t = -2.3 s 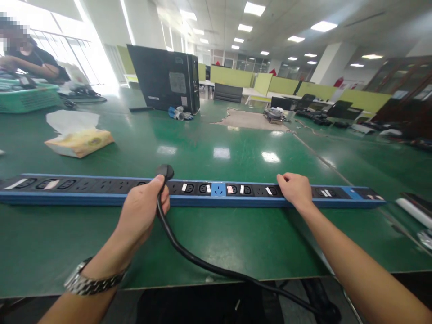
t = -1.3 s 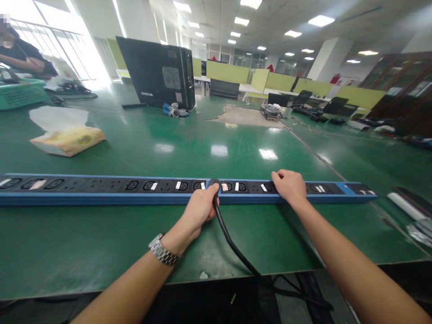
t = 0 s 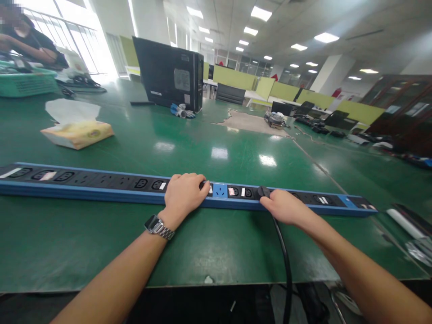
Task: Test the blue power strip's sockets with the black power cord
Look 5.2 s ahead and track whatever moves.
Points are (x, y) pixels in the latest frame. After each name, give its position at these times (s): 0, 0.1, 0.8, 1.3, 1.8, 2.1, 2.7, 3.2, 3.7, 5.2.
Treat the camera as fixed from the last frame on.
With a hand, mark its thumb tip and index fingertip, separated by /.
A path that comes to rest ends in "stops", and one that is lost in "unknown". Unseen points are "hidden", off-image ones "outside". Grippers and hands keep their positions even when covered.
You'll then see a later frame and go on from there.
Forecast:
black power cord with plug: (264, 192) (263, 191) (315, 194) (320, 187) (351, 198) (345, 197) (346, 197) (354, 198) (360, 187) (316, 181)
right hand: (263, 198)/(273, 210) (262, 198)/(272, 210) (317, 192)/(317, 196) (323, 189)/(323, 190) (354, 198)/(353, 194) (353, 201)/(349, 195) (352, 202)/(348, 195) (358, 201)/(354, 196) (363, 194)/(360, 188) (315, 185)/(311, 182)

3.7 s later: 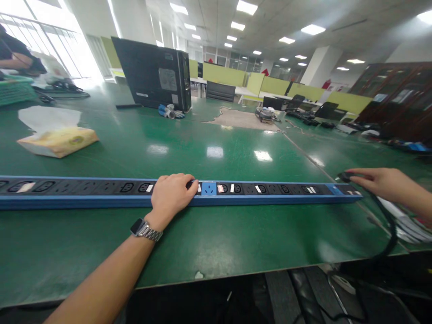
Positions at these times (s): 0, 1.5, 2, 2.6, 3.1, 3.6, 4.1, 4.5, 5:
black power cord with plug: (345, 176) (301, 173) (253, 186) (250, 187) (253, 188) (201, 186) (208, 188) (160, 163) (159, 187)
left hand: (197, 182)/(194, 184) (197, 182)/(194, 184) (197, 182)/(194, 184) (194, 180)/(194, 181) (264, 188)/(268, 200) (204, 177)/(205, 200) (216, 183)/(218, 203) (157, 164)/(163, 188) (161, 182)/(158, 206)
right hand: (348, 182)/(345, 177) (300, 177)/(297, 174) (257, 184)/(255, 184) (252, 187)/(251, 186) (261, 176)/(263, 183) stops

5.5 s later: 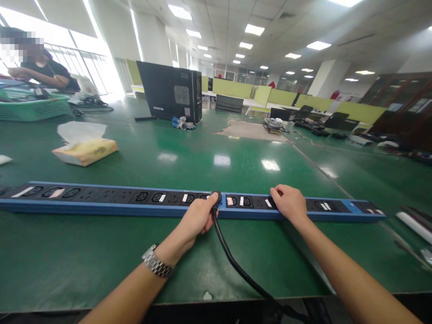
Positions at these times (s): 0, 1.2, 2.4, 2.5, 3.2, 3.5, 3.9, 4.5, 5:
black power cord with plug: (216, 198) (267, 193) (319, 196) (315, 200) (313, 200) (345, 197) (350, 203) (350, 198) (356, 204)
left hand: (220, 192)/(218, 221) (222, 194)/(218, 192) stops
right hand: (273, 189)/(274, 197) (264, 192)/(261, 193) (314, 199)/(313, 197) (314, 200)/(313, 198) (316, 199)/(314, 196) (350, 197)/(346, 195) (352, 203)/(349, 202) (352, 200)/(349, 198) (360, 207)/(355, 203)

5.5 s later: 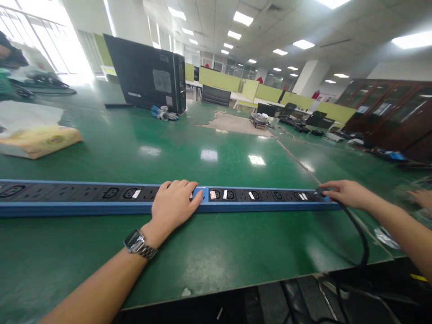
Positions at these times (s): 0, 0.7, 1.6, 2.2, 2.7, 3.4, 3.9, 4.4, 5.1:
black power cord with plug: (321, 191) (323, 192) (321, 193) (294, 192) (295, 191) (249, 190) (247, 191) (257, 147) (203, 190)
left hand: (202, 191)/(198, 187) (202, 191)/(198, 187) (202, 191)/(198, 187) (202, 191)/(198, 187) (202, 191)/(199, 187) (202, 192)/(199, 188) (215, 202)/(215, 202) (250, 150)/(261, 181) (204, 187)/(204, 213)
right hand: (326, 191)/(322, 189) (324, 192)/(321, 190) (322, 193)/(318, 190) (296, 191)/(294, 189) (295, 191)/(294, 191) (252, 186)/(252, 187) (242, 186)/(244, 190) (258, 186)/(259, 189) (259, 184)/(259, 188)

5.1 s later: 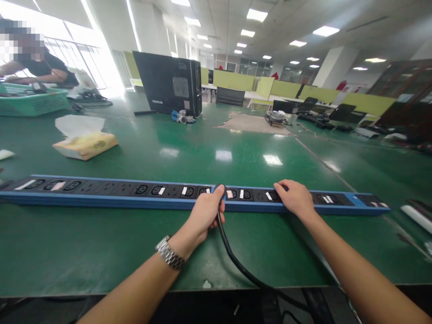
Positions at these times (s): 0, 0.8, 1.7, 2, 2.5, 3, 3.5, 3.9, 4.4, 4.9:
black power cord with plug: (220, 190) (169, 187) (214, 190) (218, 193) (219, 192) (270, 192) (262, 194) (270, 199) (263, 189) (264, 189)
left hand: (221, 187)/(222, 212) (168, 177)/(160, 203) (215, 186)/(210, 213) (219, 186)/(217, 211) (199, 181)/(197, 187) (203, 187)/(201, 187) stops
right hand: (276, 184)/(276, 189) (276, 184)/(277, 189) (276, 184)/(277, 189) (276, 184)/(276, 189) (228, 193)/(231, 209) (275, 191)/(282, 207) (258, 199)/(264, 214) (274, 197)/(282, 217) (268, 191)/(278, 208) (270, 189)/(281, 206)

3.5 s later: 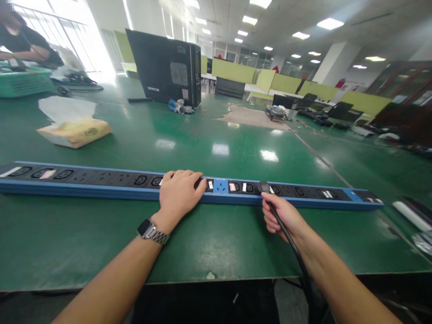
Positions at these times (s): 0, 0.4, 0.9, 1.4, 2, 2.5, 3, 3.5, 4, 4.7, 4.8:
black power cord with plug: (264, 187) (272, 192) (265, 182) (266, 182) (266, 186) (263, 185) (264, 190) (347, 152) (320, 191) (313, 190) (318, 186)
right hand: (261, 192)/(267, 207) (276, 190)/(284, 210) (270, 184)/(281, 201) (272, 183)/(284, 200) (271, 186)/(283, 203) (264, 189)/(271, 207) (269, 191)/(275, 210) (348, 167)/(332, 170) (323, 191)/(328, 203) (317, 192)/(325, 205) (331, 183)/(336, 196)

